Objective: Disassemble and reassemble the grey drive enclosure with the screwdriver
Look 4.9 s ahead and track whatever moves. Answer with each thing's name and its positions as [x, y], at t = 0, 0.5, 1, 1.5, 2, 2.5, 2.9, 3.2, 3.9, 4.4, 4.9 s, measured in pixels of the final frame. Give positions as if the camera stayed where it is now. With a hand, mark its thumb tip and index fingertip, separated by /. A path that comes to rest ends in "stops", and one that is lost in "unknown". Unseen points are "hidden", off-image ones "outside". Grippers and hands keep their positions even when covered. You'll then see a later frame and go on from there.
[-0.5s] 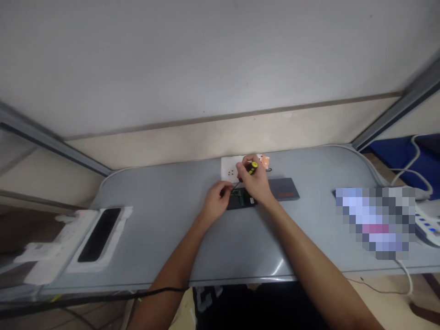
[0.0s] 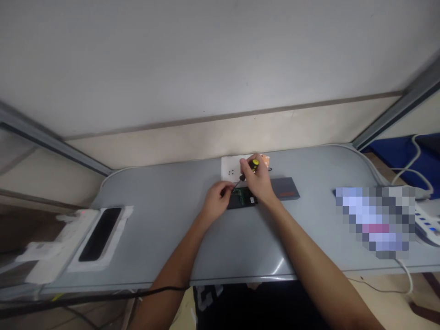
black and yellow screwdriver: [249, 171] [279, 185] [273, 195] [260, 201] [270, 166] [255, 170] [259, 168] [267, 175] [264, 176] [255, 172] [267, 169]
grey enclosure cover: [284, 189] [275, 190] [262, 195] [246, 197] [249, 195] [245, 195] [246, 192] [246, 193] [246, 193] [247, 192] [242, 191]
left hand: [228, 188]/[235, 187] [232, 212]/[238, 188] [235, 214]/[237, 189] [240, 215]/[240, 185] [241, 207]/[242, 190] [235, 194]/[235, 194] [240, 199]/[235, 193] [239, 200]/[233, 183] [236, 198]/[234, 198] [234, 198]/[237, 196] [233, 195]/[238, 190]
right hand: [242, 159]/[246, 166] [274, 191]/[274, 181] [271, 202]/[261, 190] [254, 208]/[245, 197] [290, 151]/[273, 163] [261, 162]/[256, 169] [270, 158]/[260, 167] [276, 157]/[268, 171] [272, 159]/[265, 173] [260, 162]/[256, 171] [276, 157]/[269, 167]

